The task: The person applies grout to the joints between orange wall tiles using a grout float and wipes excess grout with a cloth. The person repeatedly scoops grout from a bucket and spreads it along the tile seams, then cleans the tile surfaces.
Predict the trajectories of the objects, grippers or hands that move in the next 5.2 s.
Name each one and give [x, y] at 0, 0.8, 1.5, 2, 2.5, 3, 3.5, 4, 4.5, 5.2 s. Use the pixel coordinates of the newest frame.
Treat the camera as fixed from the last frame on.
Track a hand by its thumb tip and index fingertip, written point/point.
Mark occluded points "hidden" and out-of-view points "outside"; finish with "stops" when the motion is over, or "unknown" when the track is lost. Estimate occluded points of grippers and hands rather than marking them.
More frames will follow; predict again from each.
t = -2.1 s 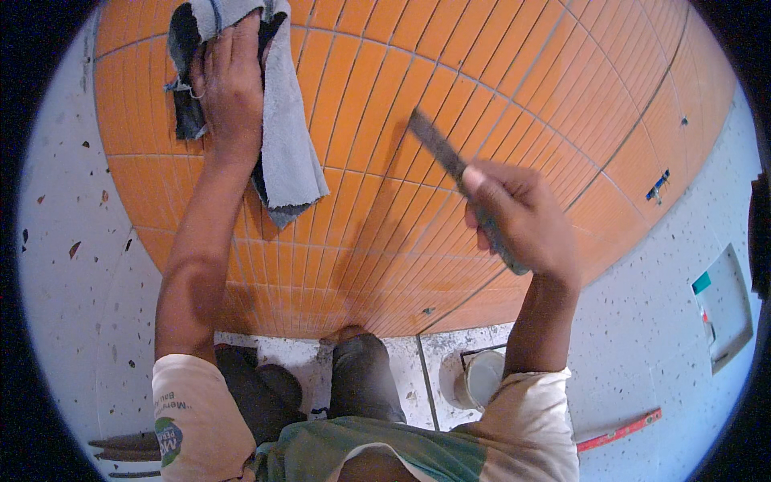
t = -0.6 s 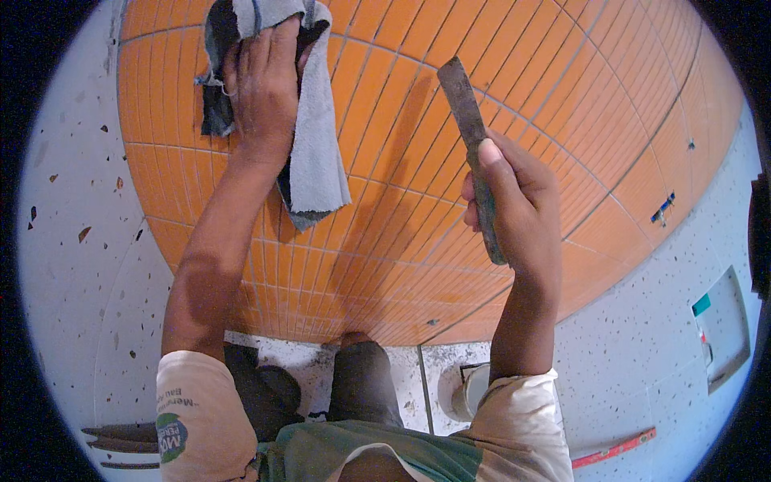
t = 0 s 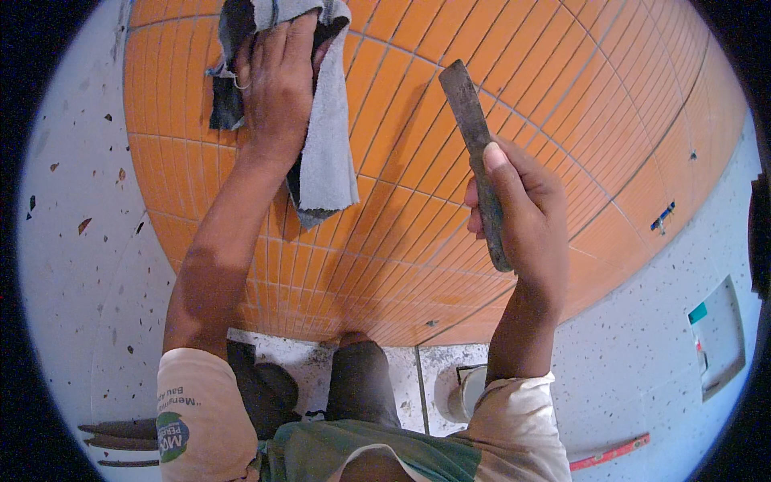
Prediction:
gray cloth rag: [293, 99] [295, 97] [294, 99] [294, 96] [290, 99] [287, 101] [278, 108] [281, 108] [268, 121] [269, 118]
metal putty knife with green handle: [482, 161] [462, 148] [493, 139] [479, 135] [463, 152] [450, 165] [442, 136] [434, 145] [412, 126] [423, 115]
left hand: [309, 47]/[314, 10] [334, 47]/[319, 14] [333, 46]/[318, 11] [333, 48]/[316, 13] [331, 45]/[317, 12] [322, 54]/[310, 22] [313, 60]/[302, 31] [314, 60]/[303, 32] [294, 79]/[287, 48] [295, 78]/[287, 46]
right hand: [494, 149]/[470, 149] [468, 128]/[447, 128] [504, 114]/[479, 130] [490, 110]/[467, 126] [475, 127]/[455, 149] [455, 144]/[441, 173] [452, 105]/[436, 138] [432, 126]/[422, 151] [410, 103]/[398, 128] [427, 79]/[411, 99]

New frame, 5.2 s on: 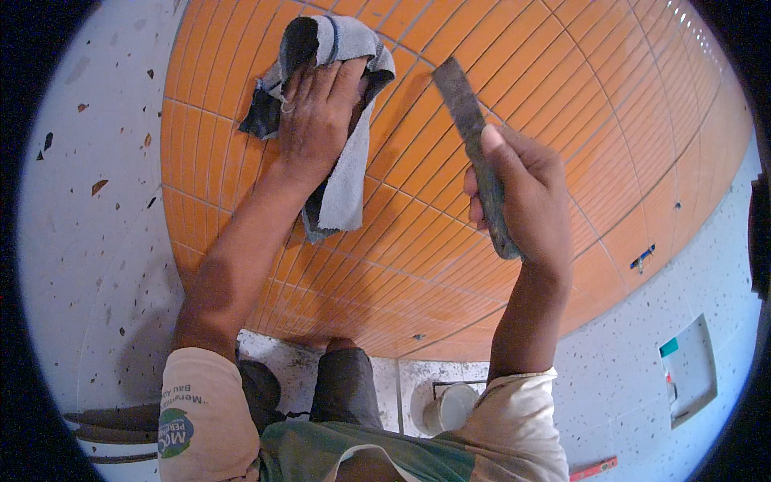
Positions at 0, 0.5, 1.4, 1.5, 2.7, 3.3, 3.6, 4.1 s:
gray cloth rag: [325, 120] [324, 122] [440, 147] [438, 116] [418, 168] [460, 134] [456, 142] [461, 185]
metal putty knife with green handle: [482, 154] [545, 198] [581, 286] [581, 287] [551, 299] [549, 304] [543, 302] [544, 309]
left hand: [357, 88]/[359, 56] [364, 106]/[369, 87] [456, 139]/[452, 123] [463, 114]/[462, 92] [445, 154]/[451, 105] [498, 116]/[507, 65] [494, 123]/[497, 70] [484, 195]/[502, 179]
right hand: [496, 128]/[471, 137] [565, 188]/[538, 180] [590, 294]/[574, 286] [589, 296]/[573, 287] [560, 304]/[548, 293] [557, 310]/[545, 298] [551, 307]/[539, 296] [550, 315]/[538, 305]

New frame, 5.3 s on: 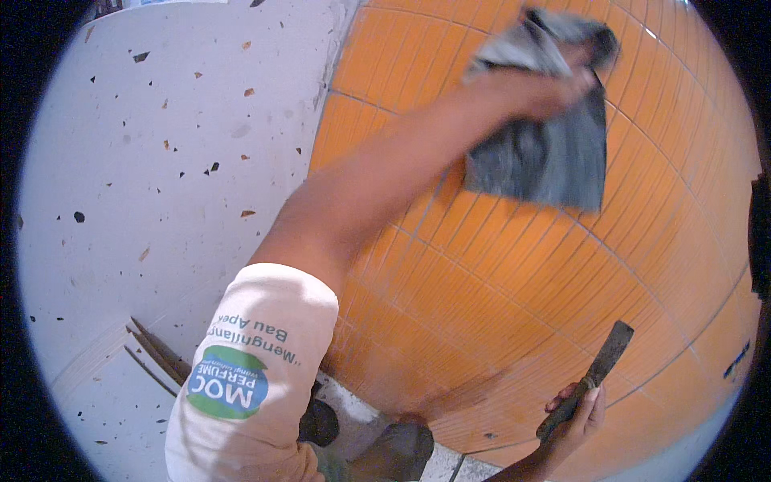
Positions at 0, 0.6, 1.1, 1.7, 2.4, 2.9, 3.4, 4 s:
gray cloth rag: [542, 114] [355, 245] [427, 200] [406, 241] [335, 188] [332, 189] [334, 191] [339, 191]
metal putty knife with green handle: [590, 380] [559, 373] [540, 261] [561, 315] [501, 199] [501, 189] [485, 187] [471, 189]
left hand: [583, 80]/[580, 44] [380, 224]/[370, 192] [468, 186]/[477, 155] [428, 223]/[438, 203] [354, 168]/[360, 138] stops
right hand: [599, 390]/[584, 383] [564, 384]/[555, 369] [544, 268]/[533, 248] [569, 323]/[559, 302] [505, 187]/[497, 187] [505, 179]/[499, 185] [478, 168]/[484, 180] [463, 164]/[474, 202]

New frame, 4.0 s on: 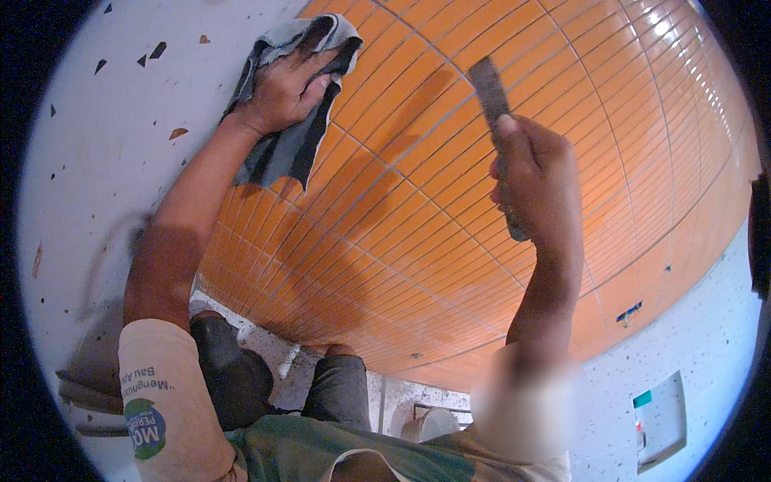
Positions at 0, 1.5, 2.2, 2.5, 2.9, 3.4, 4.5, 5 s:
gray cloth rag: [292, 104] [289, 101] [288, 100] [292, 102] [288, 101] [284, 99] [286, 107] [275, 154]
metal putty knife with green handle: [504, 145] [504, 174] [525, 169] [551, 149] [580, 133] [552, 152] [455, 219] [401, 276]
right hand: [505, 120]/[499, 156] [504, 157]/[491, 174] [537, 140]/[524, 158] [552, 123]/[538, 146] [588, 107]/[571, 125] [562, 118]/[552, 149] [457, 206]/[451, 224] [406, 277]/[400, 273]

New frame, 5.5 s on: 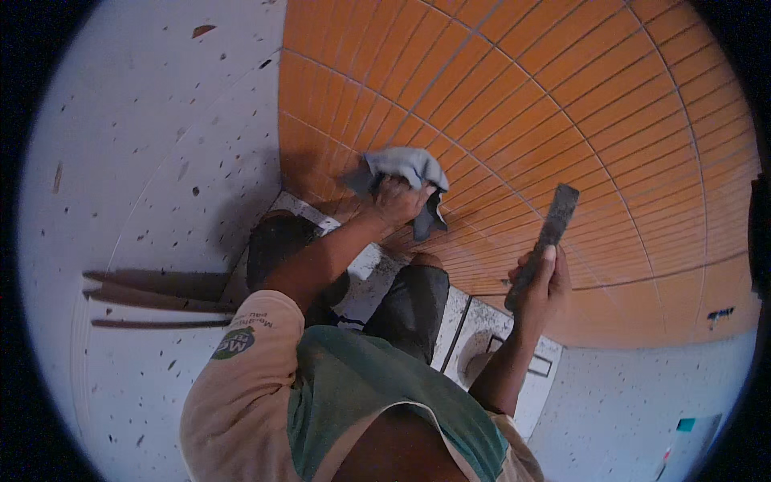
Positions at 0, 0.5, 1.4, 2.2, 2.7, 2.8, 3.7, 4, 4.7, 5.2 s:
gray cloth rag: [404, 184] [340, 167] outside outside [520, 15] outside [318, 89] stops
metal putty knife with green handle: [542, 248] [568, 264] [579, 284] [569, 294] [573, 273] [571, 272] outside [487, 51] [525, 44] [563, 35]
left hand: [431, 174]/[427, 151] [360, 120]/[347, 114] outside unknown
right hand: [553, 247]/[538, 244] [581, 267]/[565, 261] [587, 295]/[574, 285] [573, 301]/[563, 290] [576, 290]/[567, 270] [576, 287]/[564, 269] outside [499, 16]/[502, 41] [536, 10]/[536, 41] [557, 12]/[554, 44]

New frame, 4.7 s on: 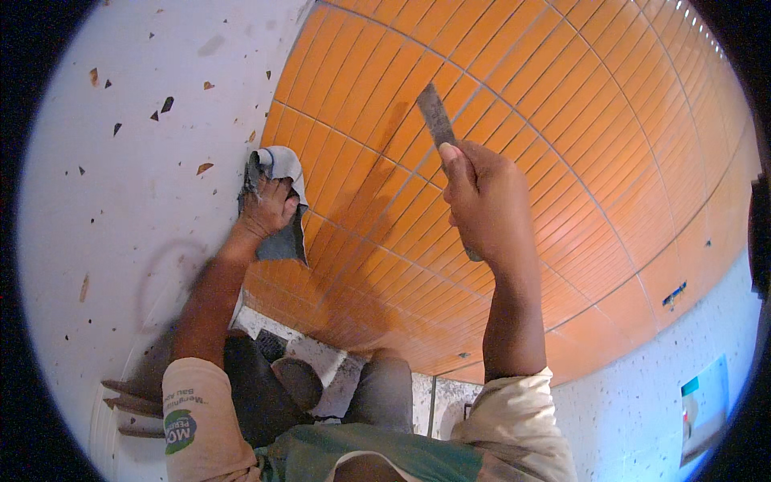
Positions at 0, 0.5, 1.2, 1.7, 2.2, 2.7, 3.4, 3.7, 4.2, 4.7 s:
metal putty knife with green handle: [453, 169] [479, 153] [443, 113] [428, 130] [420, 120] [370, 152] [398, 115] [395, 151] [387, 103] [371, 92]
right hand: [460, 142]/[460, 163] [475, 138]/[473, 160] [441, 90]/[435, 106] [412, 109]/[421, 136] [412, 93]/[415, 98] [366, 121]/[380, 107] [399, 87]/[397, 82] [390, 119]/[383, 120] [389, 68]/[382, 101] [370, 57]/[359, 72]

